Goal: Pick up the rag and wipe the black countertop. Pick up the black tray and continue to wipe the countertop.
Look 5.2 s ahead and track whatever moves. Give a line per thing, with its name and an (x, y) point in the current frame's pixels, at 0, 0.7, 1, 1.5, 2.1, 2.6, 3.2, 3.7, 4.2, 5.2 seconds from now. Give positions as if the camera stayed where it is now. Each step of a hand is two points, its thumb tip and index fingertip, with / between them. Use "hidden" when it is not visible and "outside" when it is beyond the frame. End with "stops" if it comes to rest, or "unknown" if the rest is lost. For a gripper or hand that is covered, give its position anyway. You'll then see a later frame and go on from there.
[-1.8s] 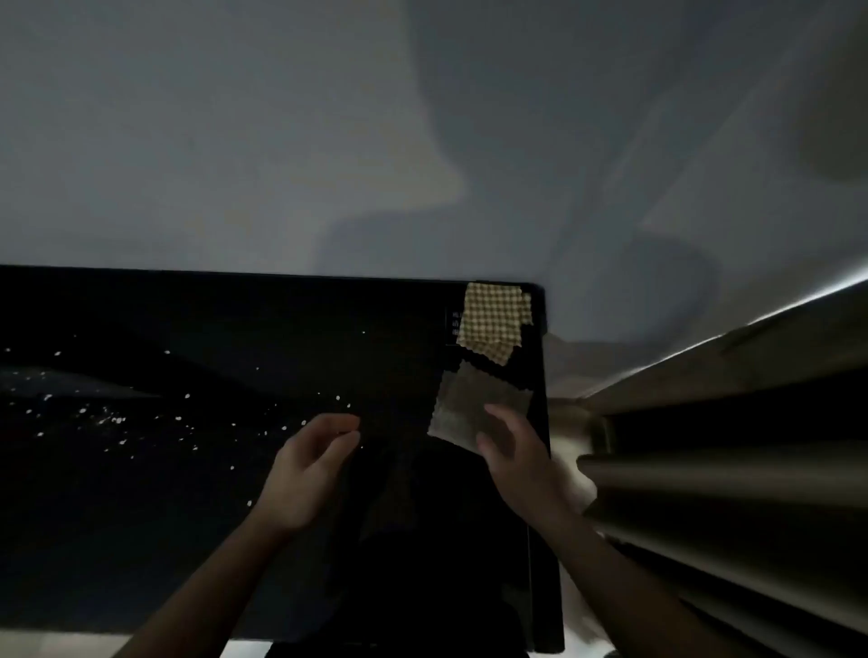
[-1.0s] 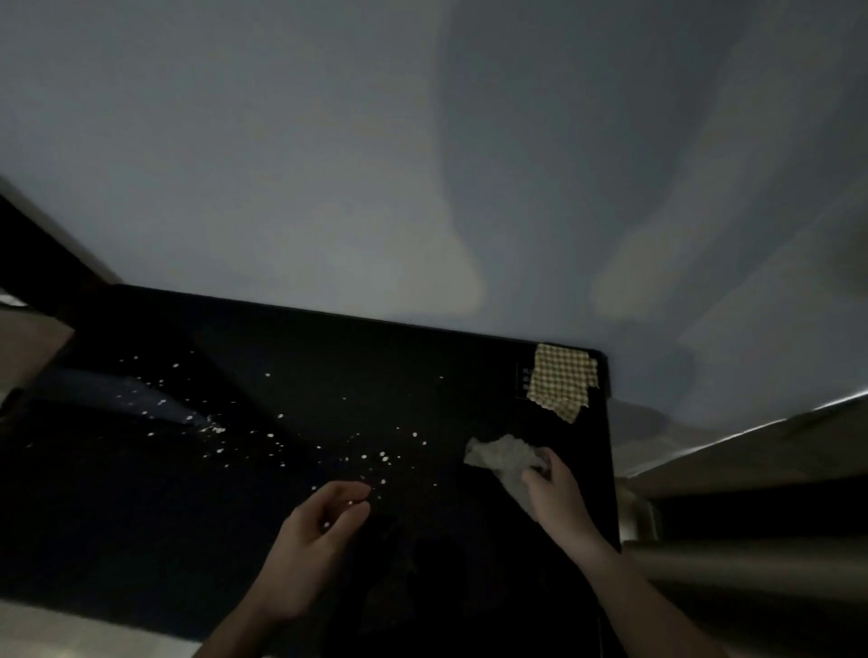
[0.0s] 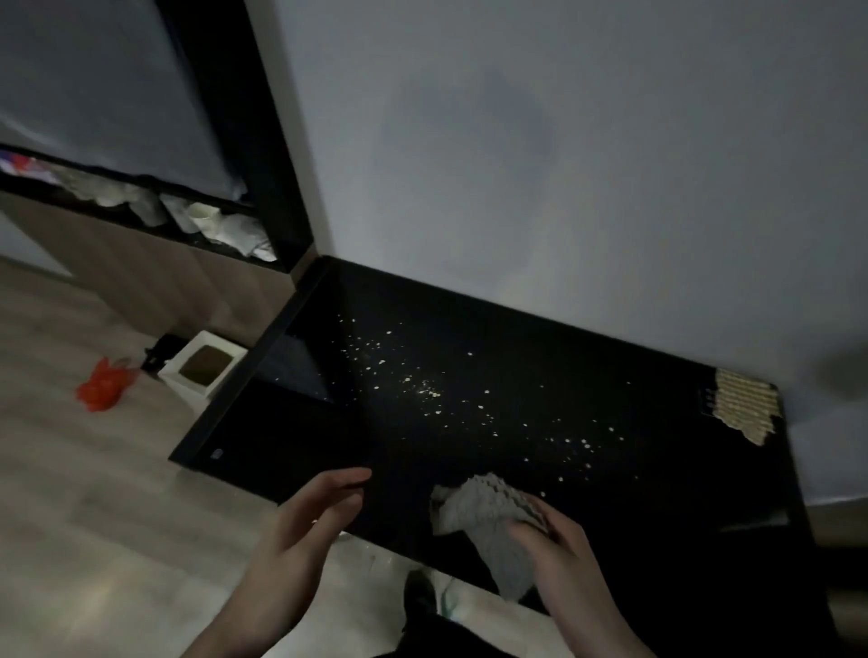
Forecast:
grey rag: (491, 526) (242, 406) (166, 420) (196, 379) (184, 311) (265, 314) (267, 320) (272, 335) (203, 400) (321, 387)
black square tray: hidden (246, 399) (246, 399) (246, 399) (246, 399) (246, 399) (258, 408) (191, 409) (113, 427) (127, 523)
left hand: (358, 501)/(380, 476) (144, 401)/(161, 380) (87, 368)/(108, 357) (84, 370)/(101, 364) (167, 345)/(168, 351) (206, 391)/(205, 391) (231, 411)/(227, 416) (154, 410)/(153, 414) (74, 422)/(62, 424) (68, 535)/(61, 549)
right hand: (507, 524)/(483, 501) (275, 408)/(236, 386) (195, 414)/(183, 406) (224, 380)/(209, 362) (207, 323)/(191, 301) (257, 338)/(271, 310) (249, 334)/(289, 317) (256, 352)/(280, 331) (194, 442)/(217, 395) (301, 406)/(328, 379)

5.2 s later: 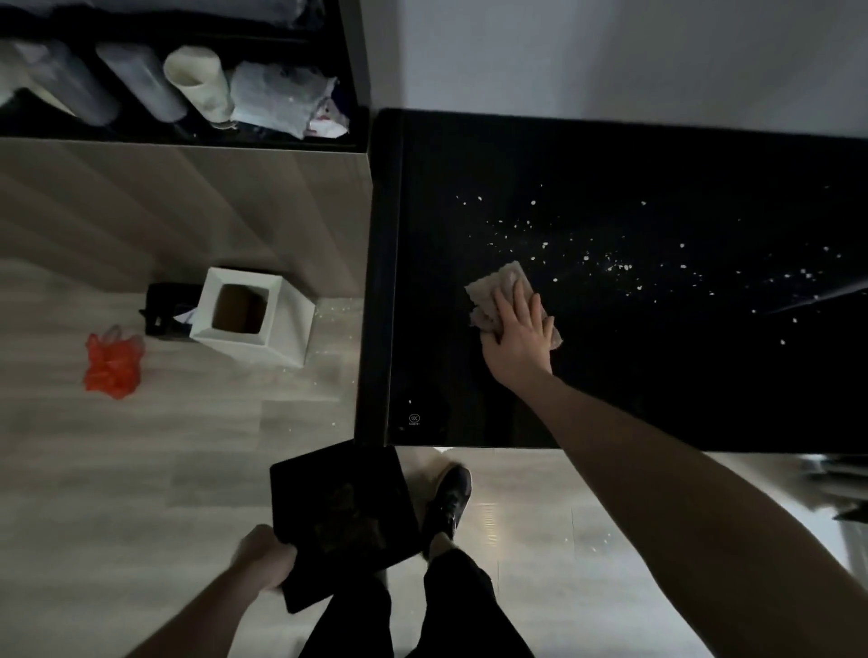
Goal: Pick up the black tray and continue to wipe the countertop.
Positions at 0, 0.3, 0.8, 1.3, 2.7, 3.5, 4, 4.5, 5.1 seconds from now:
grey rag: (503, 301) (454, 344) (424, 470) (588, 341) (492, 423) (513, 237) (480, 433) (518, 290) (469, 186)
black square tray: (343, 521) (393, 525) (416, 515) (445, 509) (477, 493) (479, 488) (478, 497) (477, 492) (479, 488)
left hand: (279, 554)/(283, 569) (328, 549)/(327, 559) (367, 526)/(360, 523) (384, 523)/(386, 532) (414, 522)/(413, 523) (420, 519)/(424, 522) (421, 523)/(425, 525) (417, 518)/(417, 526) (419, 517)/(426, 526)
right hand: (486, 332)/(499, 288) (442, 371)/(443, 336) (458, 499)/(423, 463) (608, 372)/(598, 333) (533, 448)/(493, 421) (501, 262)/(500, 237) (502, 455)/(463, 427) (552, 315)/(521, 287) (479, 212)/(456, 182)

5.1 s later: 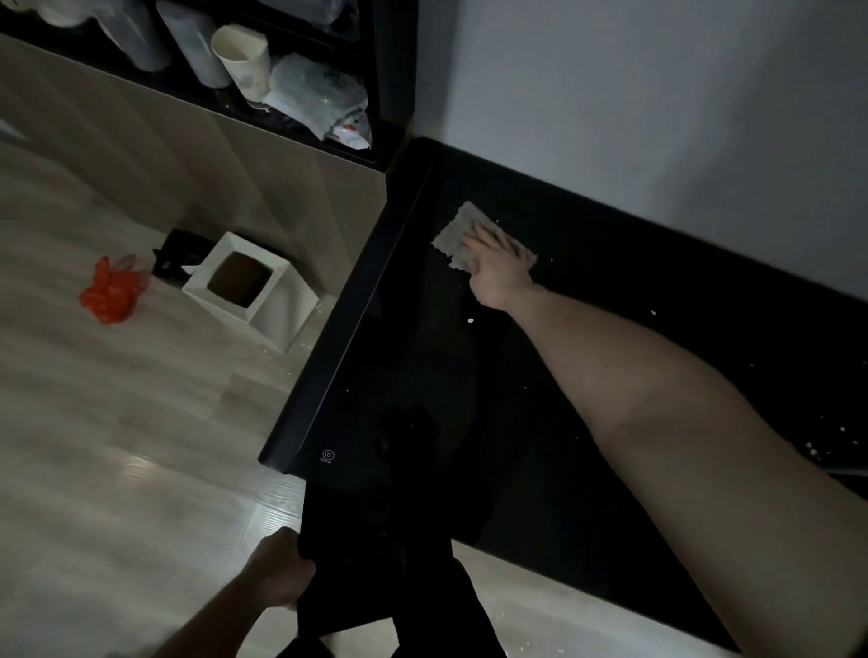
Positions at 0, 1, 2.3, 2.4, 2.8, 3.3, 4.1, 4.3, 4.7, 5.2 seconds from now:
grey rag: (475, 237) (364, 411) (553, 381) (581, 336) (555, 238) (505, 229) (431, 574) (476, 480) (492, 281) (469, 453)
black square tray: (370, 556) (356, 560) (383, 582) (387, 580) (397, 570) (400, 567) (412, 606) (410, 604) (399, 593) (412, 584)
left hand: (298, 562)/(300, 576) (278, 570)/(281, 579) (303, 599)/(309, 599) (308, 598)/(314, 602) (322, 587)/(327, 599) (332, 592)/(333, 604) (337, 615)/(339, 617) (329, 610)/(330, 611) (325, 589)/(323, 601) (336, 592)/(337, 600)
right hand: (477, 267)/(464, 229) (399, 447)/(371, 408) (582, 422)/(568, 373) (603, 377)/(600, 326) (578, 264)/(573, 221) (517, 251)/(501, 217) (467, 597)/(436, 554) (507, 522)/(487, 472) (508, 311)/(506, 265) (494, 497)/(466, 449)

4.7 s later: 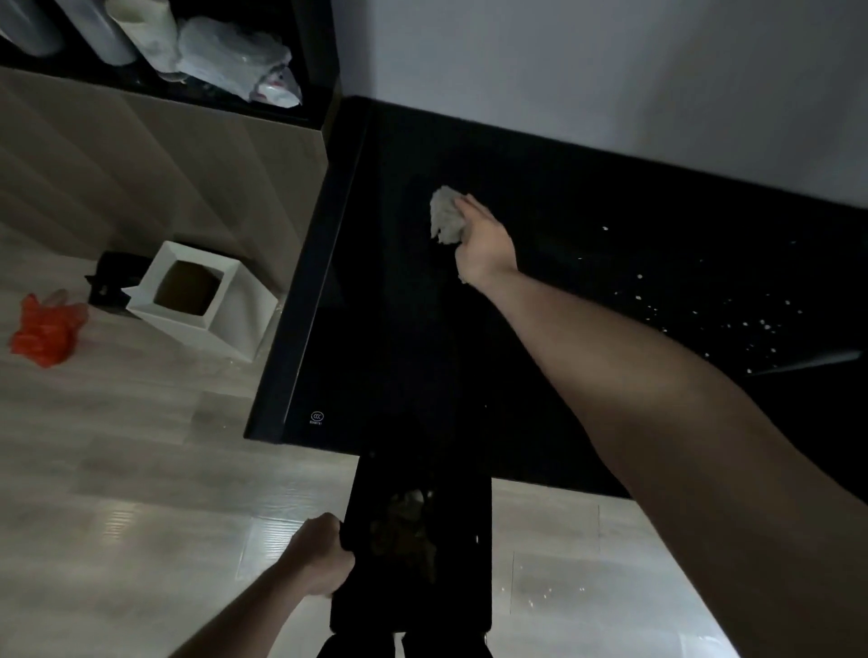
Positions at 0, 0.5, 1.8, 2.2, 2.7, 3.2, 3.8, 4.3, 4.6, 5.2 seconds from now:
grey rag: (449, 217) (459, 386) (568, 332) (522, 514) (447, 377) (511, 526) (660, 250) (591, 227) (582, 364) (702, 462)
black square tray: (415, 541) (427, 531) (527, 535) (509, 562) (462, 551) (476, 549) (534, 534) (563, 529) (581, 537) (598, 561)
left hand: (340, 554)/(340, 566) (351, 555)/(354, 564) (463, 569)/(469, 579) (446, 572)/(443, 578) (393, 589)/(399, 592) (406, 574)/(416, 583) (464, 554)/(470, 570) (499, 555)/(507, 561) (518, 560)/(526, 572) (535, 580)/(534, 587)
right hand: (470, 244)/(460, 200) (491, 422)/(454, 383) (577, 375)/(556, 326) (550, 540)/(504, 506) (477, 398)/(441, 359) (559, 539)/(508, 506) (678, 271)/(671, 228) (599, 260)/(587, 219) (608, 395)/(576, 355) (739, 504)/(716, 449)

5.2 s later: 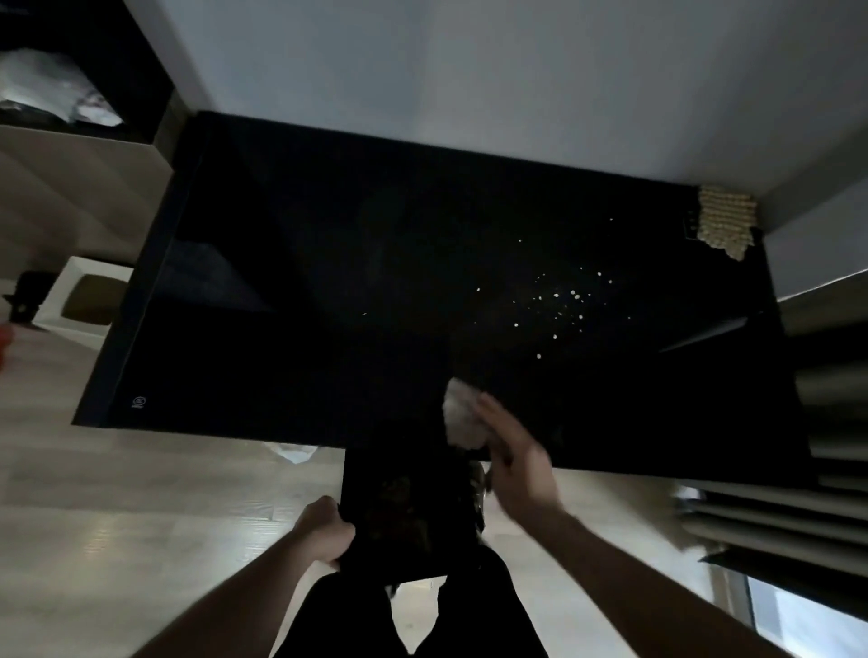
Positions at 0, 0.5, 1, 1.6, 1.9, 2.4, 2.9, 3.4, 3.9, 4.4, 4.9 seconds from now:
grey rag: (467, 415) (580, 296) (467, 446) (546, 295) (553, 259) (453, 405) (496, 352) (505, 226) (379, 330) (475, 515) (650, 308)
black square tray: (407, 513) (427, 512) (434, 516) (443, 514) (448, 510) (445, 514) (444, 514) (457, 500) (451, 501) (455, 523) (510, 519)
left hand: (341, 531)/(345, 539) (356, 530)/(362, 538) (375, 529)/(379, 537) (379, 534)/(384, 539) (386, 529)/(393, 537) (388, 531)/(391, 538) (376, 532)/(381, 536) (395, 522)/(401, 523) (394, 526)/(399, 533) (390, 545)/(398, 557) (446, 546)/(456, 555)
right hand: (500, 449)/(472, 402) (584, 324)/(580, 286) (480, 478)/(454, 441) (563, 322)/(553, 284) (545, 285)/(548, 248) (472, 433)/(441, 401) (520, 377)/(496, 339) (502, 251)/(495, 215) (396, 350)/(361, 326) (509, 530)/(470, 503) (659, 326)/(650, 294)

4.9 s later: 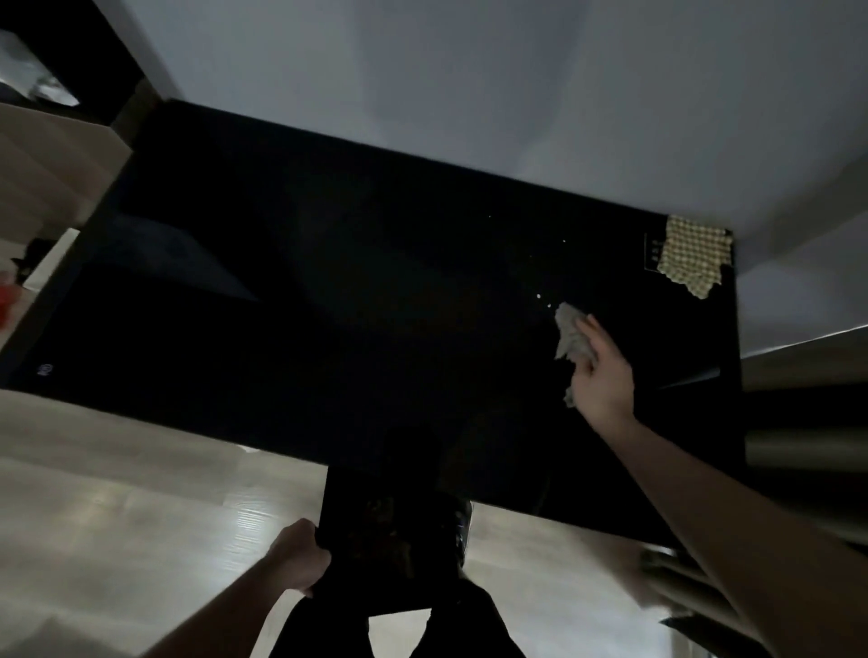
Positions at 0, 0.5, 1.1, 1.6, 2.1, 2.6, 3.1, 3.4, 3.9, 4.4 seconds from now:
grey rag: (575, 338) (517, 395) (539, 323) (534, 213) (464, 337) (468, 416) (561, 251) (538, 300) (439, 542) (614, 417)
black square tray: (392, 541) (430, 537) (435, 541) (427, 530) (433, 532) (446, 548) (451, 543) (454, 543) (443, 554) (450, 564)
left hand: (314, 559)/(323, 570) (365, 563)/(375, 569) (377, 553)/(371, 563) (357, 555)/(365, 562) (370, 551)/(370, 556) (388, 571)/(376, 572) (385, 569)/(390, 573) (391, 574)/(396, 576) (381, 575)/(379, 584) (376, 582)/(379, 580)
right hand: (581, 358)/(578, 323) (519, 432)/(502, 389) (558, 351)/(541, 307) (539, 234)/(524, 210) (490, 364)/(450, 339) (495, 438)/(465, 397) (561, 267)/(557, 249) (547, 325)/(537, 301) (453, 553)/(426, 533) (634, 457)/(626, 405)

